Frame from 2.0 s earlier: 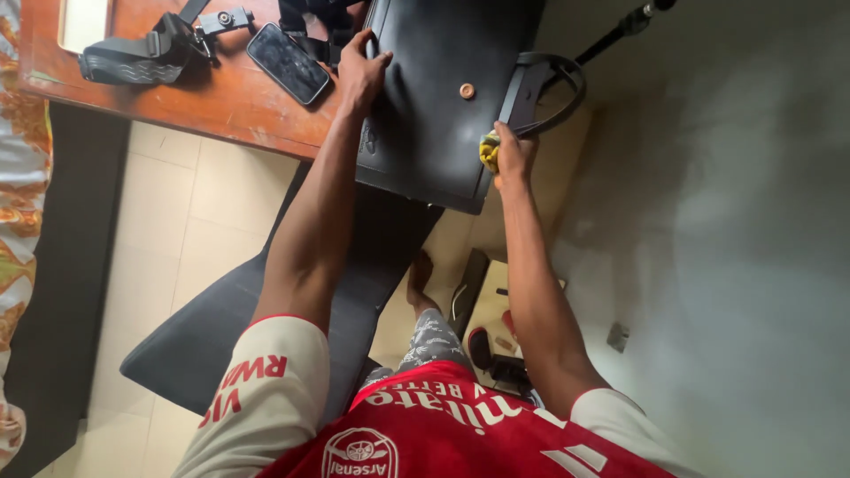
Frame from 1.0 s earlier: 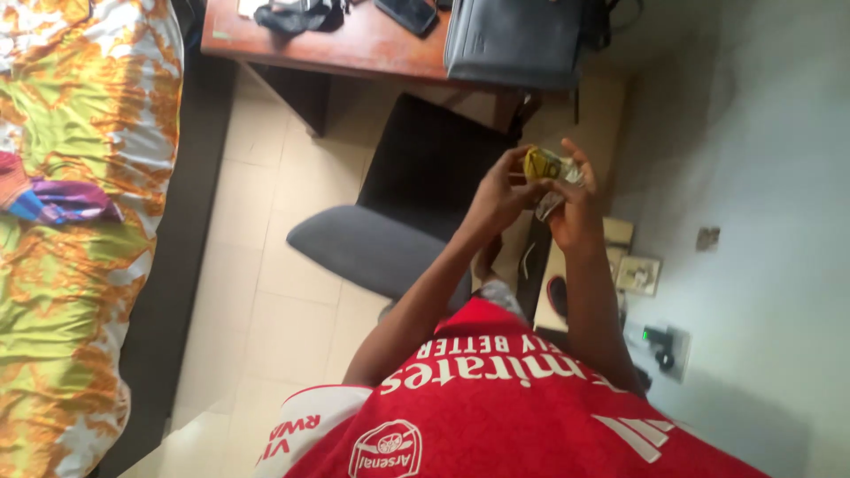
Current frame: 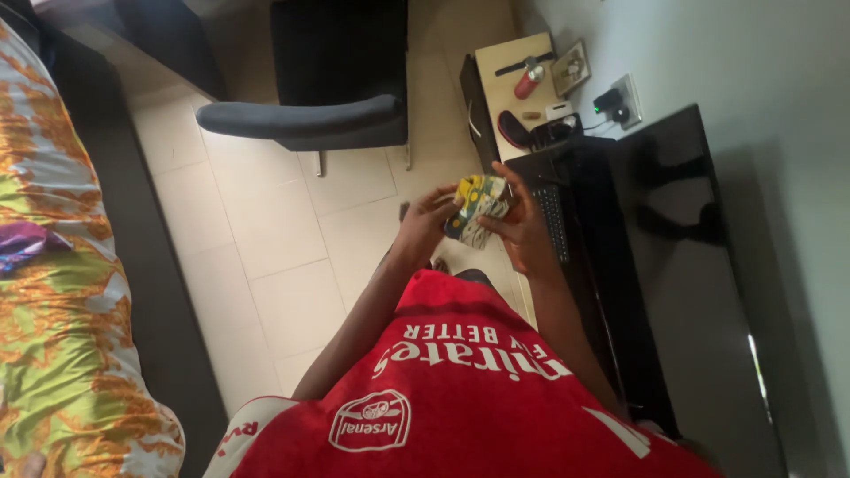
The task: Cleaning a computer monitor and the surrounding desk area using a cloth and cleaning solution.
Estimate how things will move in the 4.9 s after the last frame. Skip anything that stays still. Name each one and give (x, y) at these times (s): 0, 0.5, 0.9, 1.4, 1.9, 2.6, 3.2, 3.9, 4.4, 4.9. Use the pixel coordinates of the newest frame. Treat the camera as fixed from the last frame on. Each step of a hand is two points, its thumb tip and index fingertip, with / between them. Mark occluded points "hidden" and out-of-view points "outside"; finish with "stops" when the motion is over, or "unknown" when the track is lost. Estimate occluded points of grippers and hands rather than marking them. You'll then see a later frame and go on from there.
yellow, green and white patterned cloth: (478, 208) (498, 304) (467, 385) (523, 470) outside (636, 451) (705, 476) (716, 307) (663, 261) (671, 245)
left hand: (457, 197)/(464, 188) (476, 297)/(482, 277) (445, 382)/(446, 360) (509, 452)/(521, 440) outside (630, 458)/(630, 441) outside/(700, 472) (724, 331)/(718, 303) (674, 276)/(666, 256) (679, 262)/(675, 242)
right hand: (480, 223)/(496, 166) (506, 318)/(509, 290) (464, 396)/(469, 380) (523, 476)/(524, 459) outside outside outside (771, 322)/(741, 295) (703, 259)/(716, 239) (705, 243)/(716, 226)

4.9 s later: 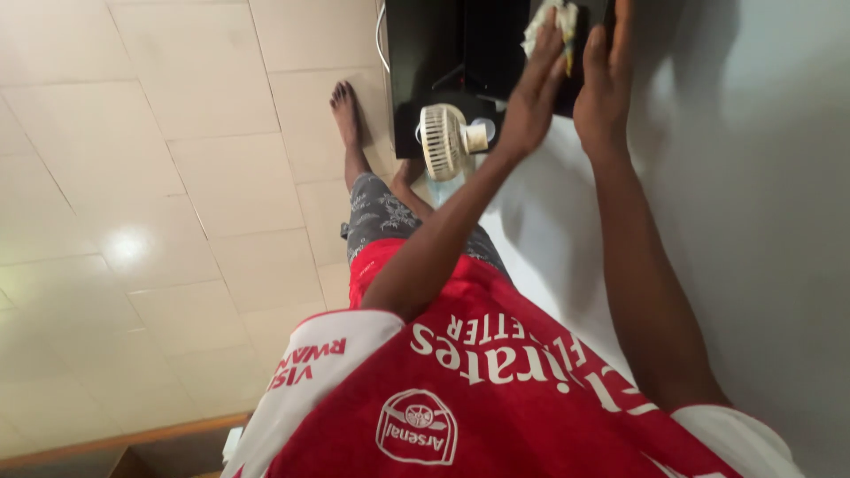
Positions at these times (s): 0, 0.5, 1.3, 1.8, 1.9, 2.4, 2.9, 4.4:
yellow, green and white patterned cloth: (551, 33) (570, 32) (523, 20) (498, 26) (505, 24) outside outside outside
left hand: (560, 65)/(557, 26) (590, 77)/(590, 25) (537, 54)/(535, 8) (509, 39)/(504, 11) (518, 42)/(510, 13) outside outside outside
right hand: (599, 37)/outside (620, 5)/outside outside outside outside outside outside outside

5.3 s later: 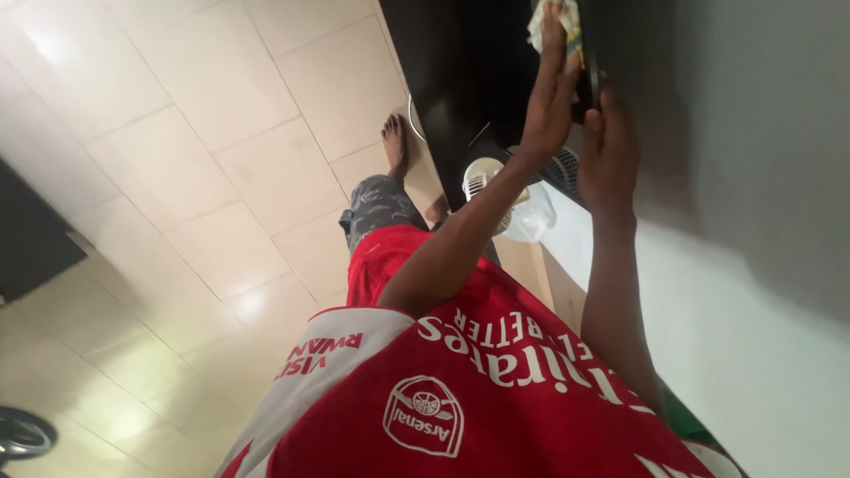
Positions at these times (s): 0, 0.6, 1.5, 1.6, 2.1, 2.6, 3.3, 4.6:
yellow, green and white patterned cloth: (555, 27) (504, 123) (496, 128) (502, 135) (466, 89) (482, 96) (489, 122) (462, 72)
left hand: (572, 64)/(552, 17) (515, 135)/(492, 112) (511, 140)/(494, 113) (518, 152)/(497, 125) (484, 105)/(458, 77) (509, 124)/(479, 89) (507, 138)/(482, 111) (493, 78)/(479, 52)
right hand: (593, 111)/(600, 78) (566, 184)/(567, 159) (551, 198)/(552, 172) (548, 195)/(548, 167) (533, 171)/(534, 147) (538, 177)/(539, 151) (535, 175)/(538, 152) (534, 170)/(534, 148)

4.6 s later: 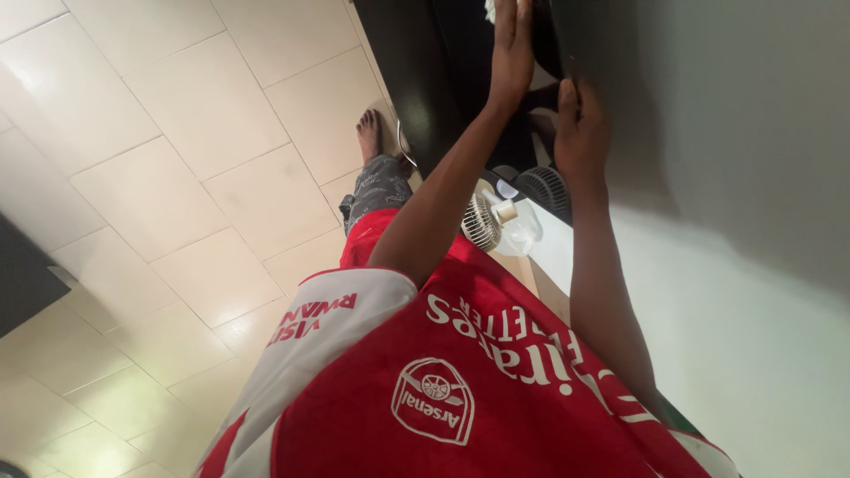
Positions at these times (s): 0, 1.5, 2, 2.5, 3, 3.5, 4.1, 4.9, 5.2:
yellow, green and white patterned cloth: (494, 9) outside (533, 22) outside outside outside outside outside outside
left hand: (526, 21)/outside (539, 6)/outside (547, 53)/(531, 13) outside outside outside outside outside outside
right hand: (566, 88)/(568, 70) (562, 17)/outside (574, 41)/(583, 6) outside outside outside outside outside outside

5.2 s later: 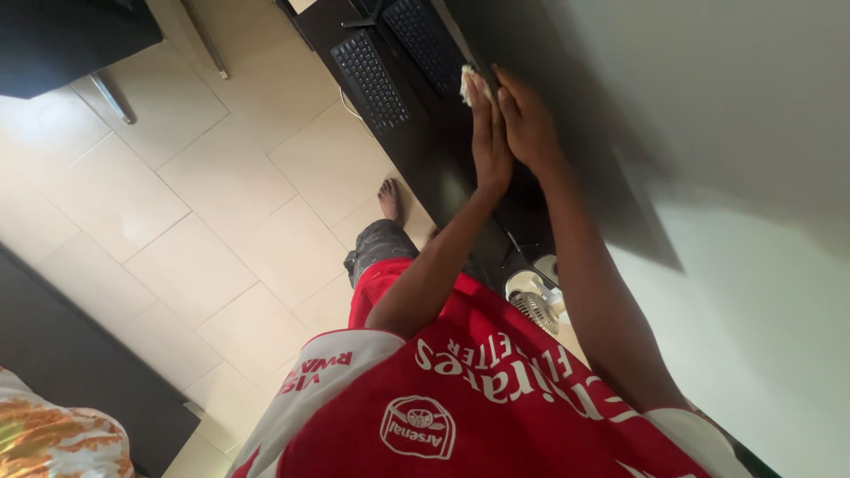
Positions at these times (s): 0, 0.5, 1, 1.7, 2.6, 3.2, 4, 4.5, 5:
yellow, green and white patterned cloth: (473, 84) (448, 66) (460, 68) (473, 97) (484, 111) (459, 82) (436, 53) outside (420, 4)
left hand: (495, 107)/(474, 75) (462, 77)/(440, 55) (479, 86)/(452, 61) (493, 113)/(475, 87) (504, 124)/(482, 96) (478, 91)/(452, 70) (456, 60)/(430, 39) (442, 9)/outside (439, 20)/outside
right hand: (503, 91)/(498, 69) (501, 93)/(497, 74) (504, 91)/(500, 75) (504, 96)/(501, 76) (509, 92)/(505, 69) (509, 92)/(506, 69) (500, 88)/(502, 71) (492, 74)/(495, 58) (462, 8)/(462, 8)

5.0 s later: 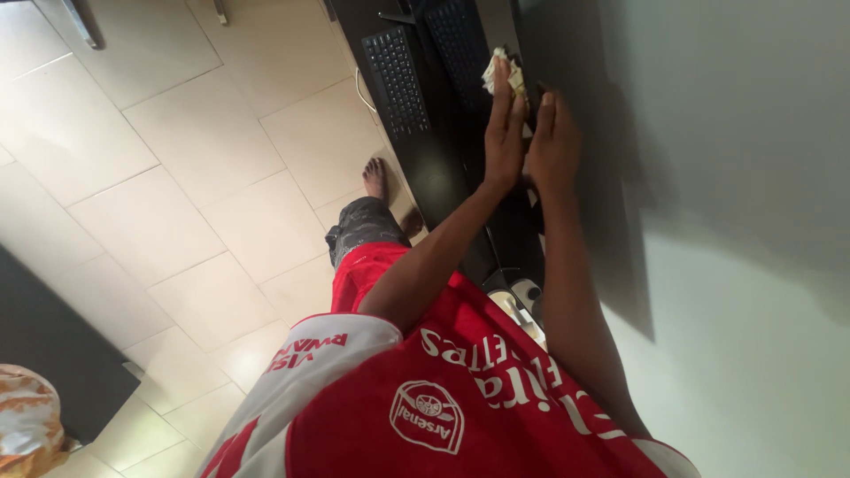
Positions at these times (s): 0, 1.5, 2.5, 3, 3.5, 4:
yellow, green and white patterned cloth: (503, 76) (488, 45) outside outside outside outside
left hand: (519, 98)/(498, 62) (501, 61)/(479, 27) outside outside outside outside
right hand: (547, 98)/(540, 88) (545, 99)/(538, 87) (554, 107)/(547, 98) (552, 104)/(545, 98) (519, 53)/(531, 12) outside

